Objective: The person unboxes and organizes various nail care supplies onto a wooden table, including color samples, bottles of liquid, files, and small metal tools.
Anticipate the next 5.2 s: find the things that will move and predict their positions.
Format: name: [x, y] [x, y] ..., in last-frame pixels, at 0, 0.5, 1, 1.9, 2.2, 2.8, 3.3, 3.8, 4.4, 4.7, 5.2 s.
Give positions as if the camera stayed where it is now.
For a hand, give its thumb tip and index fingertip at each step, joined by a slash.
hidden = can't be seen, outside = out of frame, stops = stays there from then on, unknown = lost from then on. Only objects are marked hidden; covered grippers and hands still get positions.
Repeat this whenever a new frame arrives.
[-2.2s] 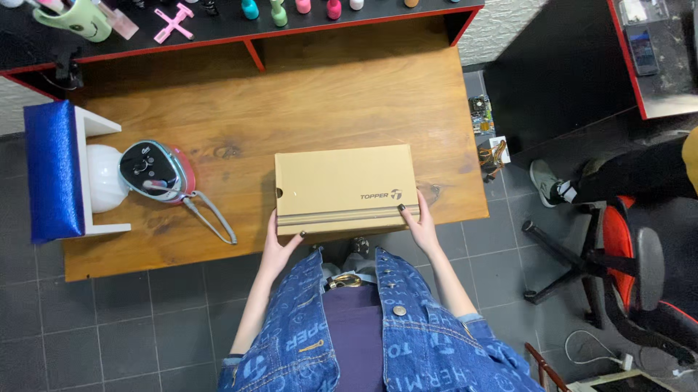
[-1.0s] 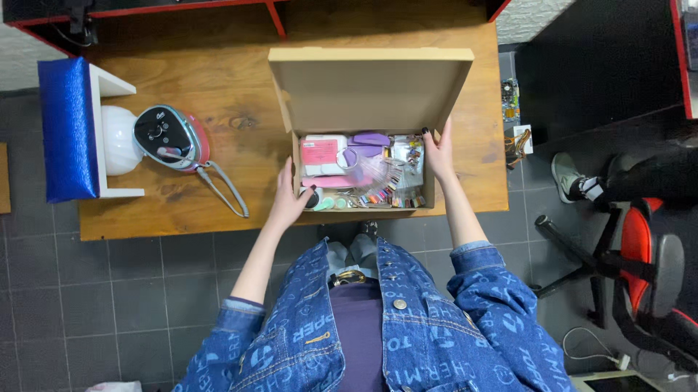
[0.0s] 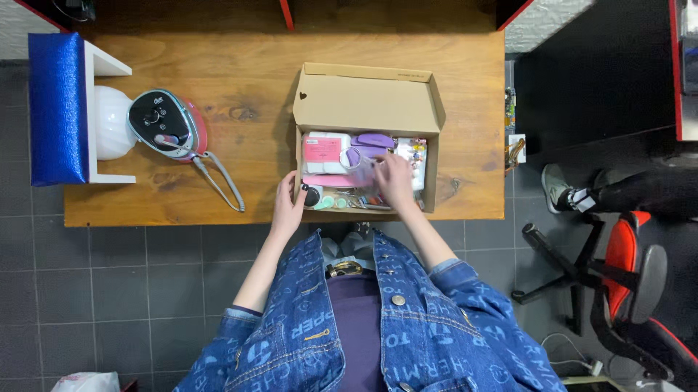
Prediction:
ring of bright nail color swatches: [368, 177] [362, 172] [362, 171] [353, 177] [324, 177] [324, 168] [299, 171] [225, 250] outside outside outside
ring of muted nail color swatches: [384, 181] [384, 182] [391, 182] [387, 179] [392, 180] [403, 180] [428, 183] [363, 196] [218, 264] [125, 292] outside
left hand: [305, 188]/[295, 172] [298, 196]/[290, 181] [304, 191]/[300, 172] [345, 169]/[348, 174] [320, 169]/[328, 162] [308, 173]/[320, 160] [282, 188]/[281, 153] [168, 273]/[156, 242] outside outside outside
right hand: [373, 166]/[373, 158] [349, 184]/[372, 153] [350, 180]/[367, 159] [382, 178]/[390, 155] [394, 172]/[395, 167] [413, 180]/[414, 192] [470, 161]/[429, 148] [414, 152]/[369, 141] [237, 211]/[199, 205] [138, 241]/[109, 225] outside

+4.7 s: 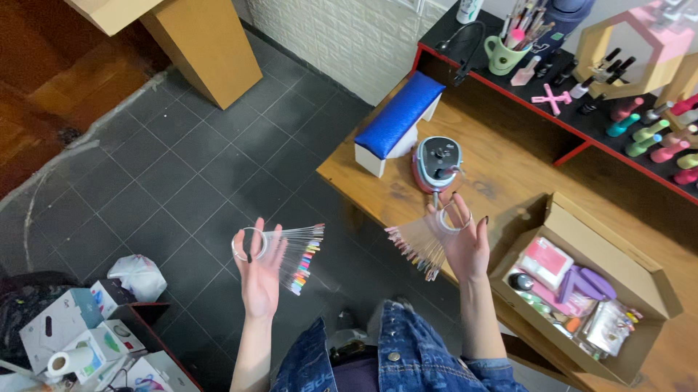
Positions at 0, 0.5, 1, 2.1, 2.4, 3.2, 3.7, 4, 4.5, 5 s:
ring of bright nail color swatches: [288, 252] [227, 191] [227, 104] [350, 19] [382, 33] [426, 72] [430, 77] [433, 78] [434, 86] [431, 98]
ring of muted nail color swatches: [423, 240] [369, 166] [351, 103] [371, 102] [383, 91] [396, 100] [399, 109] [398, 116] [399, 120] [399, 124]
left hand: [246, 254]/[240, 232] [177, 182]/[180, 162] [180, 72]/[192, 63] outside [400, 10]/[411, 16] [461, 66]/[463, 78] [467, 78]/[468, 91] [469, 82]/[467, 92] [473, 93]/[468, 98] [470, 101]/[470, 110]
right hand: [486, 217]/[456, 194] [411, 137]/[391, 122] [387, 74]/[376, 65] [392, 126]/[410, 116] [408, 117]/[423, 104] [417, 121]/[427, 114] [422, 127]/[430, 125] [423, 135]/[427, 130] [430, 135]/[428, 133] [424, 142]/[427, 147]

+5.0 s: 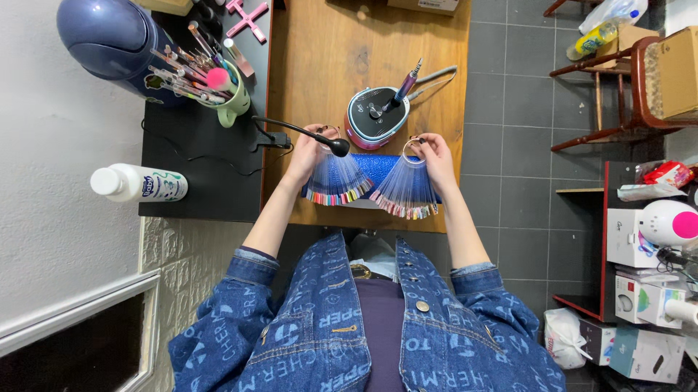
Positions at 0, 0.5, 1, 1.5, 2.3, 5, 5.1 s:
ring of muted nail color swatches: [406, 186] [403, 188] [400, 188] [400, 190] [399, 202] stops
left hand: [320, 128]/[322, 125] [323, 137]/[324, 123] [319, 140]/[322, 124] [315, 136]/[320, 123] [297, 143]/[302, 133] [493, 174]/[493, 173] [492, 166]/[491, 163]
right hand: [423, 140]/[421, 136] [421, 148]/[422, 137] [423, 149]/[418, 140] [435, 147]/[429, 141] [447, 155]/[441, 151] unknown

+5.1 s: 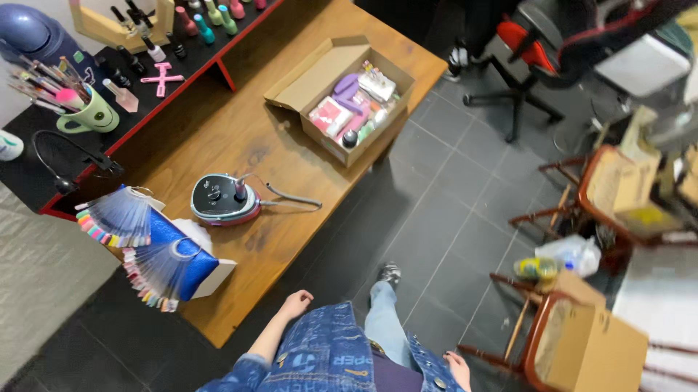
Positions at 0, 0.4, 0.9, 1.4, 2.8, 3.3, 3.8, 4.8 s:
square bottle with black cap: [350, 138] [350, 138] [350, 138] [350, 138] [350, 138] [350, 138] [352, 136] [335, 95]
small spray bottle with green top: hidden hidden [372, 103] hidden [359, 94] [339, 107] [325, 144] [331, 134]
clear bottle with green pump: [364, 132] [364, 132] [364, 132] [364, 132] [366, 117] [336, 141] [328, 176] [326, 167]
left hand: [313, 296]/[318, 294] [326, 252]/[329, 245] [334, 174]/[335, 164] [330, 131]/[333, 122] [361, 97]/[354, 81] [351, 103]/[337, 97] [337, 135]/[322, 130] [346, 118]/[328, 124]
right hand: [441, 347]/[445, 344] [448, 196]/[446, 192] [384, 110]/[375, 104] [370, 116]/[359, 117] [369, 84]/[363, 84] [349, 79]/[331, 66] [359, 122]/[341, 120] [337, 71]/[310, 70]

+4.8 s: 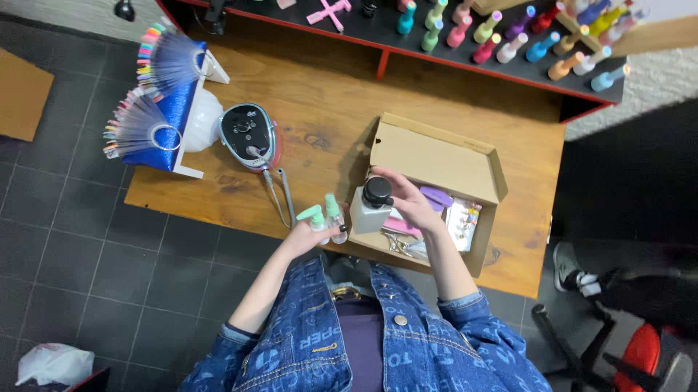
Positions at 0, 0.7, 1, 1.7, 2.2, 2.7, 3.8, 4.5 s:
square bottle with black cap: [372, 206] [315, 202] [283, 186] [266, 157] [283, 100] [254, 81] [248, 82] [248, 82]
small spray bottle with green top: [335, 217] [296, 207] [265, 194] [222, 163] [194, 185] [178, 199] [204, 147] [233, 110]
clear bottle with green pump: [315, 221] [286, 225] [257, 215] [216, 183] [193, 204] [176, 218] [197, 160] [202, 174]
left hand: [348, 231]/[340, 210] [317, 224]/[303, 201] [278, 213]/[265, 192] [230, 181]/[220, 158] [209, 197]/[196, 180] [186, 203]/[180, 192] [216, 159]/[196, 136] [218, 172]/[205, 144]
right hand: [383, 202]/[375, 168] [307, 209]/[305, 175] [261, 203]/[275, 158] [252, 169]/[270, 141] [276, 110]/[287, 82] [254, 90]/[253, 61] [217, 128]/[205, 111] [234, 116]/[230, 95]

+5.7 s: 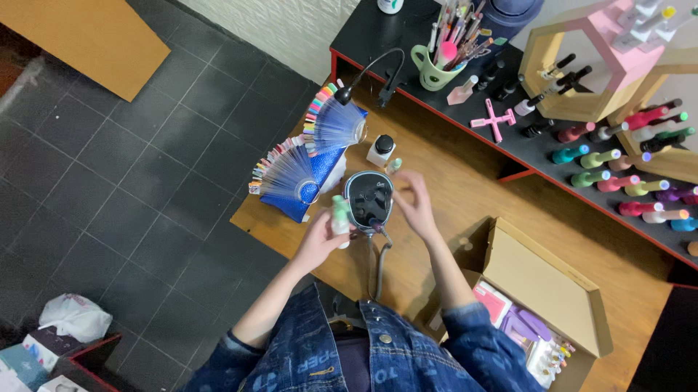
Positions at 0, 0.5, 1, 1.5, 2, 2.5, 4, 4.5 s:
clear bottle with green pump: [340, 220] [388, 206] [407, 175] stops
purple oval nail brush: [534, 323] [534, 323] [534, 323] [534, 323] [534, 323] [534, 323] [546, 332] [514, 349]
left hand: [352, 238]/[347, 205] [361, 231]/[359, 202] [324, 247]/[326, 241] [330, 250]/[332, 243] [374, 266]/[378, 260] [423, 296]/[428, 290] [500, 338]/[520, 306] [507, 374]/[513, 350]
right hand: [389, 193]/[394, 176] [387, 211]/[392, 197] [404, 178]/[410, 165] [404, 186]/[419, 169] [444, 272]/[449, 266] [531, 339]/[545, 338] [547, 344]/[560, 342] [522, 364]/[530, 347]

